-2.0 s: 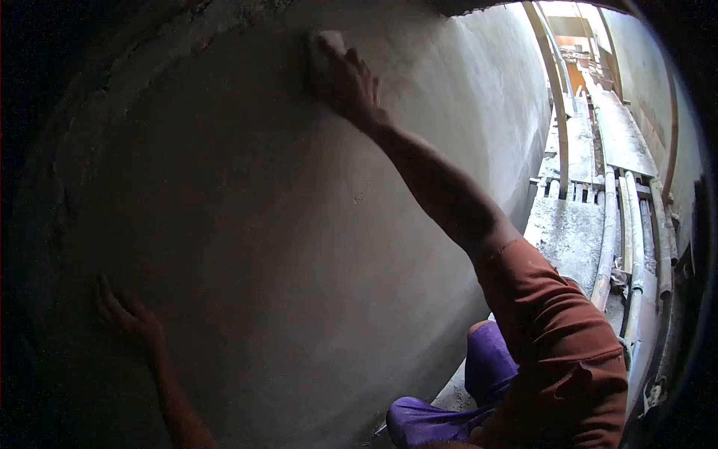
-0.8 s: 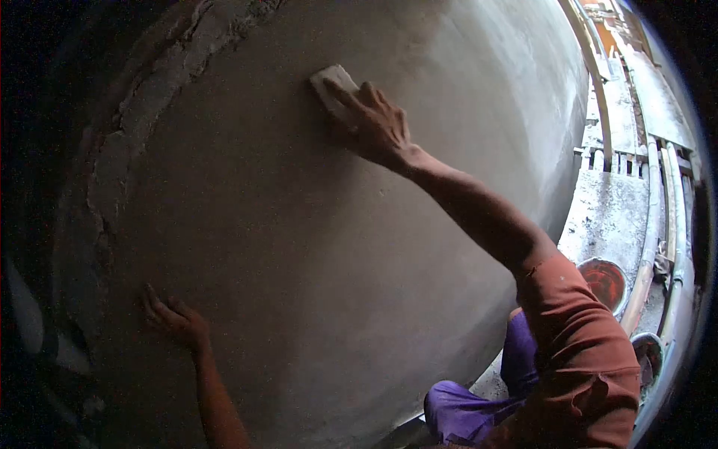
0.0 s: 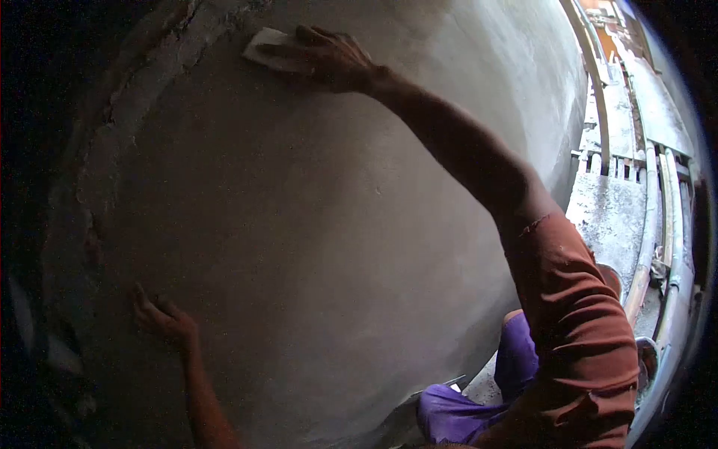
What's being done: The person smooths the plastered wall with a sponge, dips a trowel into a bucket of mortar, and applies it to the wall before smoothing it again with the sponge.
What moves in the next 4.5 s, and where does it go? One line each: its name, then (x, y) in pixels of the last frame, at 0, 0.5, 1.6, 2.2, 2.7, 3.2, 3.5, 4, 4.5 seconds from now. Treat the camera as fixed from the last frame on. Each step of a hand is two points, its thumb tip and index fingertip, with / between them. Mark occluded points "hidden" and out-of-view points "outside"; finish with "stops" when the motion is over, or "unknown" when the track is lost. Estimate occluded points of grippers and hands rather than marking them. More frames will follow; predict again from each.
white rectangular sponge block: (277, 52) (308, 82) (309, 30) (350, 51) (331, 61) (341, 39) (313, 21) (341, 18) (331, 17)
right hand: (296, 63)/(280, 35) (332, 88)/(299, 76) (324, 56)/(306, 19) (352, 75)/(339, 39) (331, 79)/(325, 39) (351, 63)/(334, 32) (317, 44)/(303, 11) (338, 38)/(327, 5) (337, 38)/(322, 4)

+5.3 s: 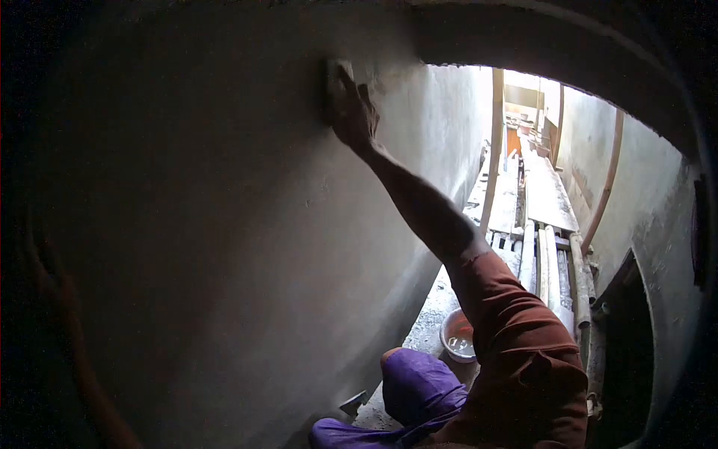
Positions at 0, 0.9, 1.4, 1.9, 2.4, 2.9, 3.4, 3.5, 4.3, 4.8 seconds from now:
white rectangular sponge block: (340, 84) (342, 82) (341, 63) (330, 59) (321, 48) (313, 102) (313, 126) (326, 101) (366, 142) (360, 144)
left hand: (44, 235)/(29, 211) (41, 238)/(26, 208) (38, 244)/(23, 215) (38, 245)/(22, 220) (41, 240)/(26, 217) (43, 240)/(23, 221) (41, 240)/(25, 222) (41, 243)/(24, 225) (36, 247)/(24, 226) (34, 256)/(22, 234)
right hand: (322, 108)/(339, 69) (329, 102)/(336, 71) (328, 85)/(330, 53) (322, 78)/(327, 49) (311, 79)/(315, 41) (316, 126)/(310, 97) (318, 147)/(312, 117) (328, 125)/(329, 94) (359, 155)/(369, 132) (352, 152)/(363, 130)

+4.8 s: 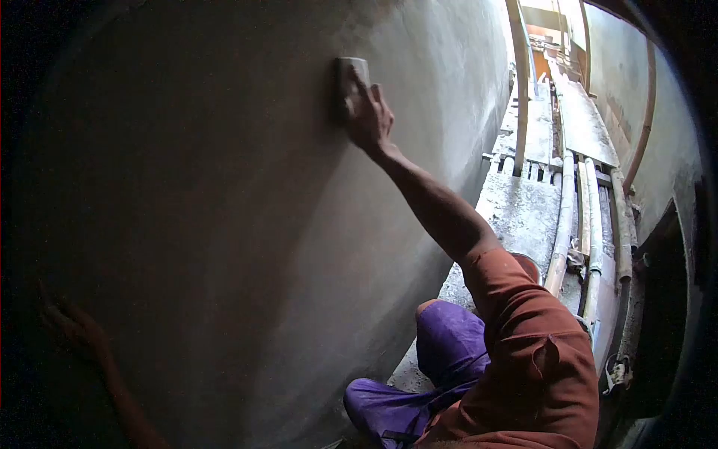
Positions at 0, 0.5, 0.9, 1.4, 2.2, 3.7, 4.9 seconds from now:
white rectangular sponge block: (353, 85) (347, 85) (381, 72) (362, 85) (309, 183) (277, 191) (268, 258)
left hand: (62, 300)/(46, 289) (60, 303)/(44, 290) (56, 299)/(39, 286) (59, 296)/(40, 283) (60, 292)/(39, 276) stops
right hand: (346, 96)/(354, 69) (338, 100)/(347, 72) (368, 80)/(387, 60) (356, 81)/(373, 62) (301, 209)/(307, 169) (271, 221)/(271, 184) (275, 282)/(259, 262)

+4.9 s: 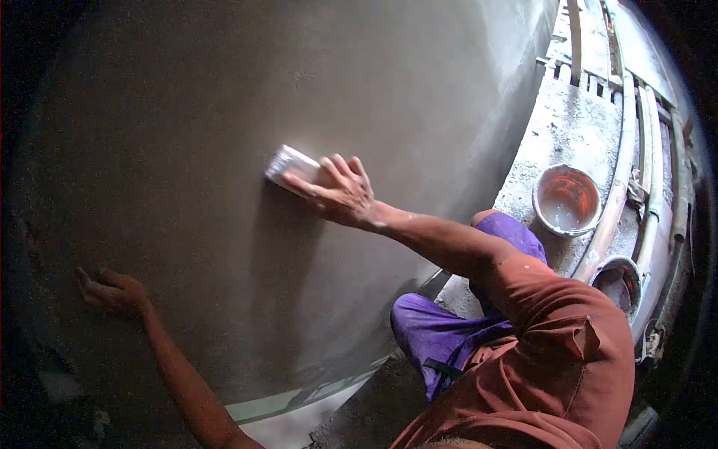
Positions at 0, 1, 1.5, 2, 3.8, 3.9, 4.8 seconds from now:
white rectangular sponge block: (298, 174) (452, 143) (558, 232) (613, 304) (631, 291) (630, 286) (627, 291)
left hand: (100, 270)/(80, 265) (123, 254)/(108, 258) unknown
right hand: (312, 197)/(285, 181) (444, 147)/(467, 129) unknown

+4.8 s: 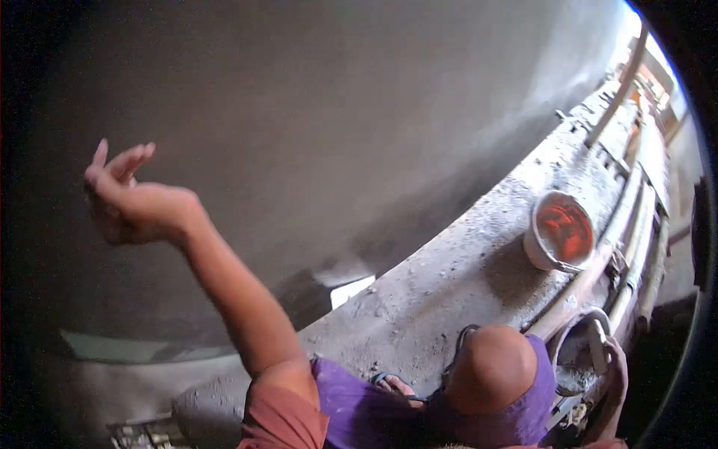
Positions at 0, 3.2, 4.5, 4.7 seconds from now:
white rectangular sponge block: (599, 347) (580, 374) (572, 147) (510, 21)
right hand: (605, 337)/(598, 332) (588, 365)/(584, 360) (594, 153)/(566, 134) (531, 27)/(506, 14)

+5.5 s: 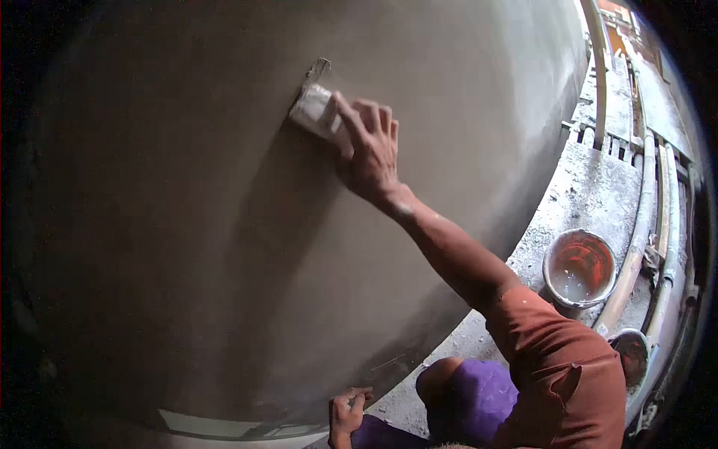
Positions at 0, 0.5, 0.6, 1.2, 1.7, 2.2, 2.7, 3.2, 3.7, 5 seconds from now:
white rectangular sponge block: (323, 116) (303, 119) (293, 154) (314, 163) (298, 146) (301, 104) (292, 80) (367, 59) (334, 98) (334, 122)
left hand: (360, 394)/(368, 389) (360, 400)/(367, 395) (358, 400)/(367, 394) (361, 406)/(371, 402) (371, 401)/(375, 402) (376, 403)/(378, 405) (373, 403)/(374, 405) (368, 405)/(371, 405) (373, 402)/(374, 401) (364, 404)/(368, 406)
right hand: (335, 148)/(337, 100) (317, 142)/(320, 100) (301, 178)/(304, 131) (319, 185)/(321, 136) (312, 170)/(311, 125) (311, 136)/(320, 84) (302, 105)/(310, 59) (353, 77)/(384, 41) (344, 124)/(342, 76) (326, 152)/(330, 114)

